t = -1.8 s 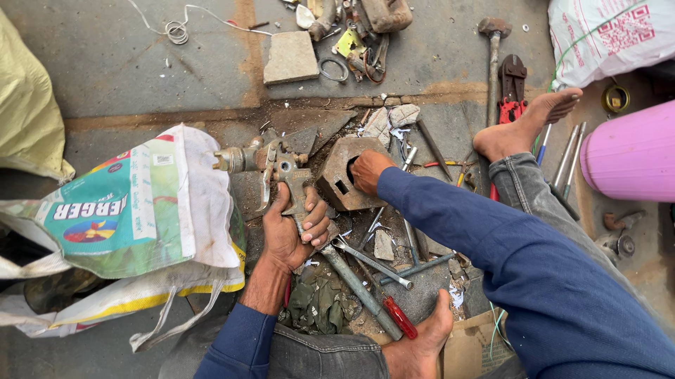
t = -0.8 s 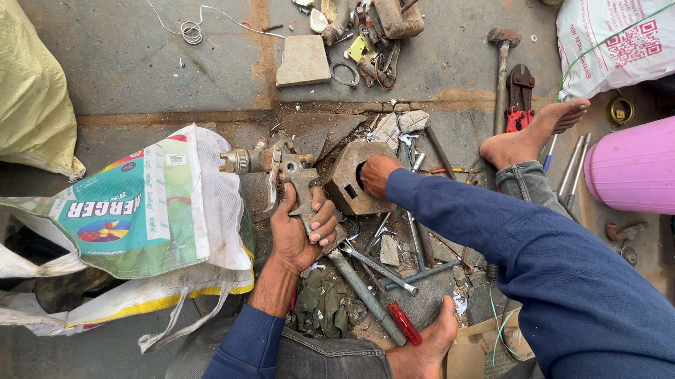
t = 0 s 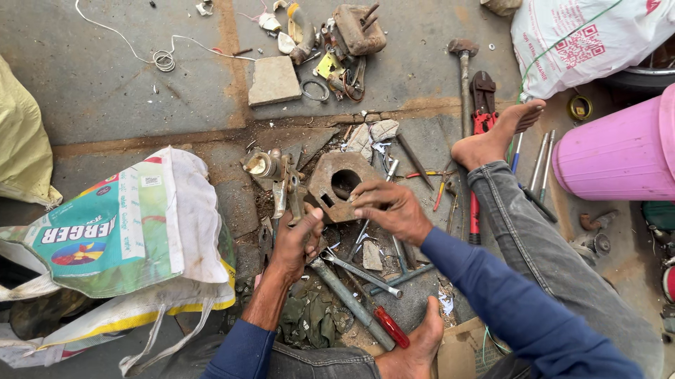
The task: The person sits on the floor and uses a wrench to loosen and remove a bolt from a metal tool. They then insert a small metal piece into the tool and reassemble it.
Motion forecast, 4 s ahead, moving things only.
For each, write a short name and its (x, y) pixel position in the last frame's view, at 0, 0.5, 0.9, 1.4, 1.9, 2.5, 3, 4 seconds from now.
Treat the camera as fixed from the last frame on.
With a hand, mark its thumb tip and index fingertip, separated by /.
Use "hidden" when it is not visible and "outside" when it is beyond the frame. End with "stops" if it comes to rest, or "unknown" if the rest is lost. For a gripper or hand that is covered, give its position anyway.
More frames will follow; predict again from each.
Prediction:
metal spray gun body: (287, 187) (275, 193) (286, 202) (286, 205) (290, 209) (279, 201) (275, 204) (280, 211)
small round metal nut: (351, 199) (332, 223) stops
left hand: (316, 210)/(314, 216) (326, 223)/(326, 221) (335, 234)/(329, 226) (334, 235)/(325, 219) (335, 233)/(331, 221) (327, 223)/(331, 223) (324, 226)/(321, 223) (332, 231)/(329, 218)
right hand: (356, 216)/(355, 211) (339, 234)/(343, 222) (344, 229)/(340, 218) (342, 231)/(339, 222) (341, 229)/(339, 219) (342, 226)/(341, 218) (331, 235)/(339, 219) (339, 227)/(335, 223)

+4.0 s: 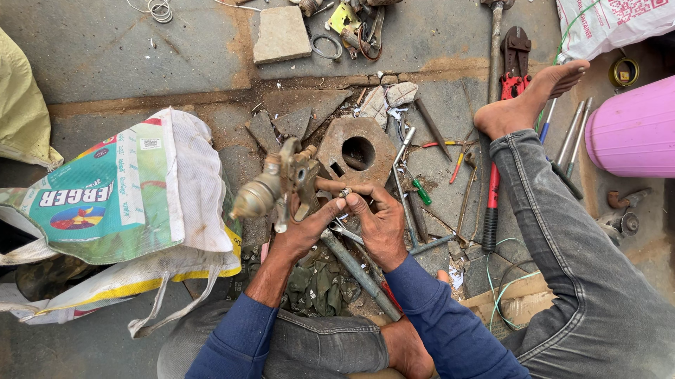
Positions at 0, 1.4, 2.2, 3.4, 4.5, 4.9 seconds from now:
metal spray gun body: (289, 179) (299, 166) (277, 155) (300, 183) (286, 158) (291, 166)
small round metal nut: (346, 193) (344, 193) (369, 185) (341, 200) hidden hidden
left hand: (342, 201)/(339, 188) (334, 196)/(334, 193) (318, 188)/(316, 195) (336, 202)/(336, 197) (298, 197)/(299, 190) (302, 205)/(308, 193)
right hand: (349, 197)/(346, 193) (345, 199)/(344, 185) (371, 191)/(367, 180) (342, 207)/(345, 202) (394, 201)/(403, 197) (351, 195)/(359, 186)

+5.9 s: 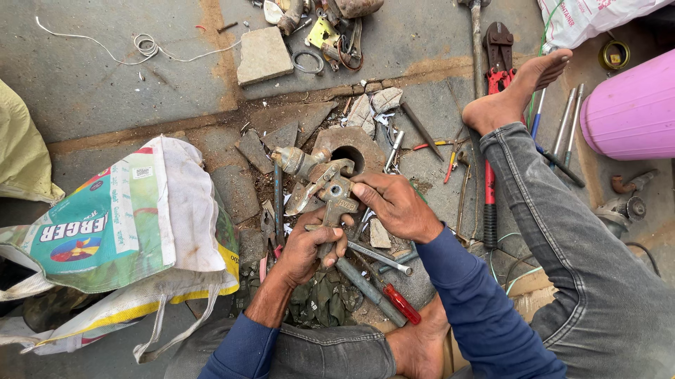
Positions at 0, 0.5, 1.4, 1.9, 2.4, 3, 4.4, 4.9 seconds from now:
left hand: (338, 230)/(349, 223) (342, 229)/(355, 227) (344, 232)/(353, 229) (341, 233)/(350, 231) (340, 233)/(349, 231) (336, 229)/(347, 229) (333, 216)/(320, 202) (335, 217)/(318, 200)
right hand: (355, 186)/(349, 184) (353, 190)/(354, 194) (357, 192)/(351, 193) (360, 189)/(356, 199) (361, 189)/(354, 205) (360, 190)/(352, 202) (349, 199)/(352, 193) (350, 193)/(348, 195)

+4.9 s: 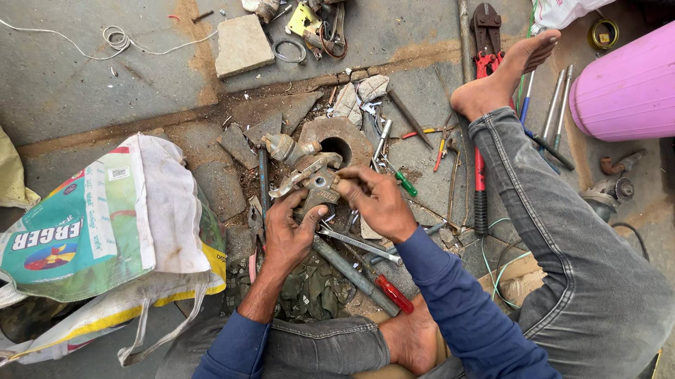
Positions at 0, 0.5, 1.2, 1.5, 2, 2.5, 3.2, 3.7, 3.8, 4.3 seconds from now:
short brass bolt: (340, 183) (341, 181) (339, 180) (335, 178) (332, 179) (332, 180) (344, 186) (342, 189) (343, 188) (360, 187)
right hand: (341, 185)/(340, 186) (344, 180)/(337, 192) (346, 174)/(339, 186) (342, 177)/(338, 185) (340, 181)/(335, 184) (336, 184)/(336, 181) (340, 199)/(344, 190) (346, 190)/(343, 187) (348, 190)/(344, 184) (364, 189)/(353, 173)

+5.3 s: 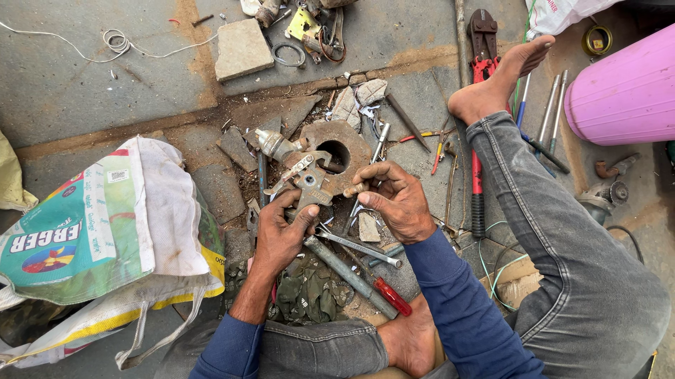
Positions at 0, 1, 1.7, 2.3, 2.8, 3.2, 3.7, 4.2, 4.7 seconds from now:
metal spray gun body: (307, 180) (293, 181) (306, 180) (317, 182) (317, 182) (311, 179) (314, 177) (310, 180) (303, 179)
left hand: (317, 206)/(315, 203) (303, 210)/(304, 204) (315, 209)/(312, 199) (325, 209)/(316, 199) (323, 208)/(320, 197) (318, 204)/(317, 194) (320, 203)/(318, 195) (316, 206)/(319, 198) (305, 204)/(309, 196)
right hand: (361, 198)/(362, 177) (433, 181)/(434, 177) (361, 179)/(359, 172) (337, 185)/(338, 188) (335, 185)/(343, 187) (331, 182)/(336, 182) (328, 179)/(334, 180) (329, 184)/(335, 184) (322, 187)/(325, 182)

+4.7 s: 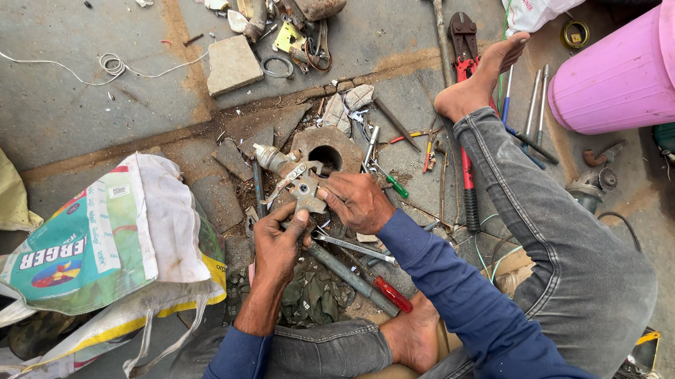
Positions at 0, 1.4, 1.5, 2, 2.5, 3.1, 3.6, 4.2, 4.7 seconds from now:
metal spray gun body: (302, 187) (329, 194) (330, 194) (330, 193) (343, 212) (360, 225) (334, 216) (310, 190) (327, 209)
left hand: (305, 212)/(309, 204) (334, 223)/(317, 205) (336, 224)/(318, 205) (335, 224)/(318, 204) (336, 231)/(327, 223) (348, 246)/(339, 233) (298, 270)/(331, 254) (296, 200)/(312, 217) (317, 217)/(306, 220)
right hand: (320, 194)/(323, 189) (354, 191)/(349, 190) (354, 190)/(349, 189) (356, 191)/(351, 189) (364, 188)/(363, 176) (372, 181)/(361, 183) (385, 176)/(361, 172) (370, 191)/(359, 164) (374, 216)/(375, 218)

